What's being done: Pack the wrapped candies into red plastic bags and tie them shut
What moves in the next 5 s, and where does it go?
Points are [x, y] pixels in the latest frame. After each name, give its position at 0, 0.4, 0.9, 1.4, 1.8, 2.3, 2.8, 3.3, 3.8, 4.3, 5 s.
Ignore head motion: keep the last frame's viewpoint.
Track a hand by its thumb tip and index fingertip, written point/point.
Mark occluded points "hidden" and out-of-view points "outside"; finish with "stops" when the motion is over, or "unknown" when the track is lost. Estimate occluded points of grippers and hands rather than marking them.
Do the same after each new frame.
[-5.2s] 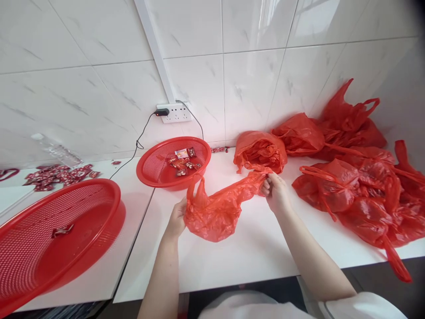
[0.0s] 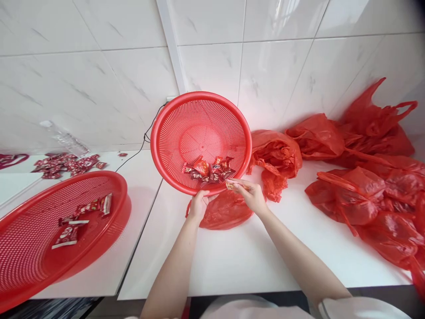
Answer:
red plastic bag: [224, 212] [224, 212] [226, 203] [223, 211] stops
red plastic basket: [201, 144] [193, 141] [197, 141] [204, 140] [204, 141] [194, 143] [193, 141] [203, 147] [190, 142] [185, 139] [192, 139]
cream and yellow candy packet: [231, 184] [223, 202] [219, 203] [225, 206] stops
dark wrapped candy: hidden hidden hidden hidden [214, 177] [231, 183] [226, 197] [225, 199] hidden hidden hidden
orange-red candy packet: [201, 167] [196, 165] [199, 165] [205, 165] [201, 165] [194, 166] [194, 165] [201, 168] [193, 165] [191, 164] [195, 163]
left hand: [209, 191]/[212, 186] [205, 189]/[205, 186] [208, 191]/[208, 188] [212, 193]/[212, 188] [208, 193]/[208, 188] [204, 189]/[207, 184] [204, 190]/[207, 184] [207, 191]/[210, 185] [201, 189]/[203, 185] [200, 189]/[201, 187] [204, 190]/[207, 185]
right hand: [234, 187]/[227, 182] [226, 195]/[227, 187] [215, 221]/[218, 197] [219, 189]/[219, 187] [209, 200]/[203, 187] [230, 186]/[229, 181] [231, 190]/[230, 180] [220, 194]/[215, 186] [217, 208]/[208, 202] [220, 205]/[214, 203] [220, 206]/[211, 201]

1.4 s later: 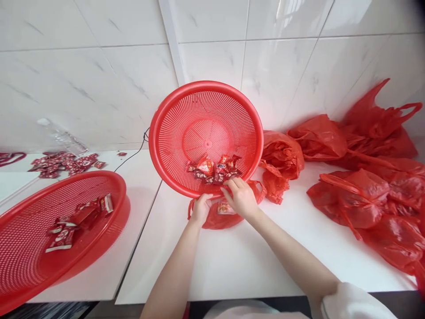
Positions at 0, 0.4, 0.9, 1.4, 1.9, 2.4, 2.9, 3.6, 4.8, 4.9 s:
red plastic basket: [206, 140] [205, 141] [196, 143] [194, 141] [205, 147] [191, 142] [186, 139] [194, 139] [216, 149] [217, 148]
dark wrapped candy: hidden [216, 179] [233, 184] [227, 199] [226, 201] hidden hidden hidden hidden hidden
orange-red candy packet: [206, 166] [202, 166] [195, 167] [194, 165] [203, 168] [194, 165] [192, 164] [196, 164] [213, 169] [215, 168]
left hand: [213, 194]/[214, 189] [209, 194]/[209, 189] [205, 190]/[208, 185] [205, 191]/[208, 185] [208, 192]/[211, 186] [202, 190]/[204, 186] [201, 190]/[202, 188] [205, 191]/[208, 186] [208, 192]/[212, 186] [209, 193]/[212, 186]
right hand: [220, 190]/[221, 188] [210, 202]/[204, 188] [232, 187]/[231, 182] [233, 192]/[232, 181] [221, 195]/[216, 188] [218, 209]/[209, 204] [221, 206]/[215, 205] [221, 207]/[212, 203] [223, 188]/[220, 182] [224, 182]/[220, 178]

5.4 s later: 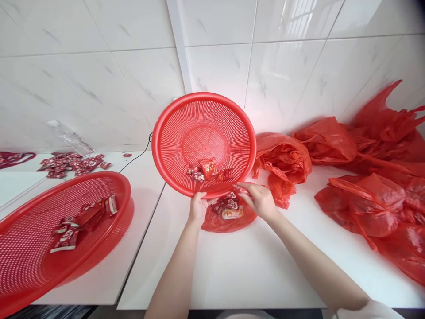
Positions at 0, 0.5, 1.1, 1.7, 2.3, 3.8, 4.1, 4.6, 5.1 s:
red plastic basket: [204, 145] [218, 147] [204, 148] [195, 144] [222, 144] [188, 141] [198, 140] [240, 147] [192, 143]
orange-red candy packet: [209, 167] [217, 170] [208, 169] [204, 168] [222, 170] hidden hidden hidden hidden
small red wrapped candy: [226, 175] [228, 175] [235, 186] [229, 212] hidden hidden hidden hidden hidden
dark red wrapped candy: hidden hidden hidden hidden hidden [204, 174] [211, 175] [234, 186] hidden
left hand: [206, 192]/[209, 188] [211, 194]/[215, 187] [204, 192]/[206, 187] [203, 190]/[204, 190] [217, 196]/[219, 190] [200, 190]/[201, 187] [205, 191]/[206, 184] [224, 200]/[226, 193] [203, 190]/[205, 186]
right hand: [240, 194]/[237, 187] [221, 191]/[223, 176] [240, 189]/[228, 186] [237, 194]/[223, 187] [231, 189]/[226, 174] [232, 212]/[219, 202] [229, 205]/[222, 191] [226, 199]/[225, 182] [240, 186]/[231, 182]

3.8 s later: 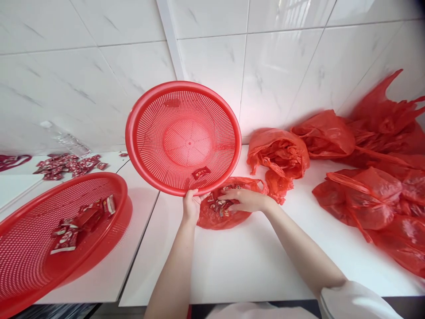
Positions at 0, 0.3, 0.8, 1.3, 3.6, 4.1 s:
red plastic basket: [183, 139] [192, 138] [235, 144] [186, 141] [46, 270] [54, 252]
red plastic basket: [60, 230] [60, 230] [60, 230] [60, 230] [183, 161] [182, 162]
dark red wrapped candy: [201, 173] [208, 173] [231, 184] hidden hidden hidden
left hand: [197, 189]/[198, 185] [202, 190]/[203, 182] [221, 198]/[223, 191] [199, 188]/[201, 185] [190, 186]/[187, 180] [189, 189]/[183, 184]
right hand: [230, 209]/[216, 200] [227, 202]/[220, 189] [223, 196]/[222, 180] [237, 184]/[227, 180] [150, 243]/[147, 266] [103, 258]/[111, 255]

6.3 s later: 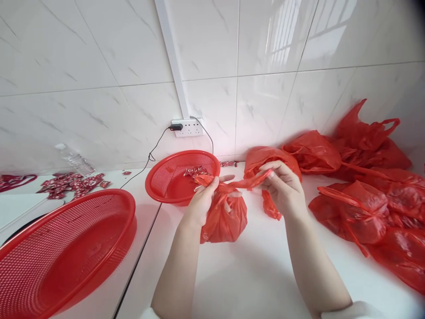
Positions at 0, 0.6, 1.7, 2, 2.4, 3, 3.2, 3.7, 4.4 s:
red plastic bag: [224, 215] [229, 212] [233, 222] [227, 218] [240, 208] [249, 220] [246, 224] [236, 229] outside
left hand: [219, 176]/[231, 177] [230, 204]/[233, 203] [220, 184]/[235, 192] [217, 180]/[230, 189] [214, 177]/[219, 199] [226, 200]/[221, 219] [227, 206]/[225, 217] [225, 204]/[223, 204] [228, 203]/[225, 202]
right hand: [265, 173]/[261, 172] [243, 194]/[232, 183] [261, 168]/[255, 169] [247, 181]/[235, 176] [257, 165]/[255, 188] [256, 173]/[260, 195] [243, 196]/[240, 193] [239, 238]/[229, 222] outside

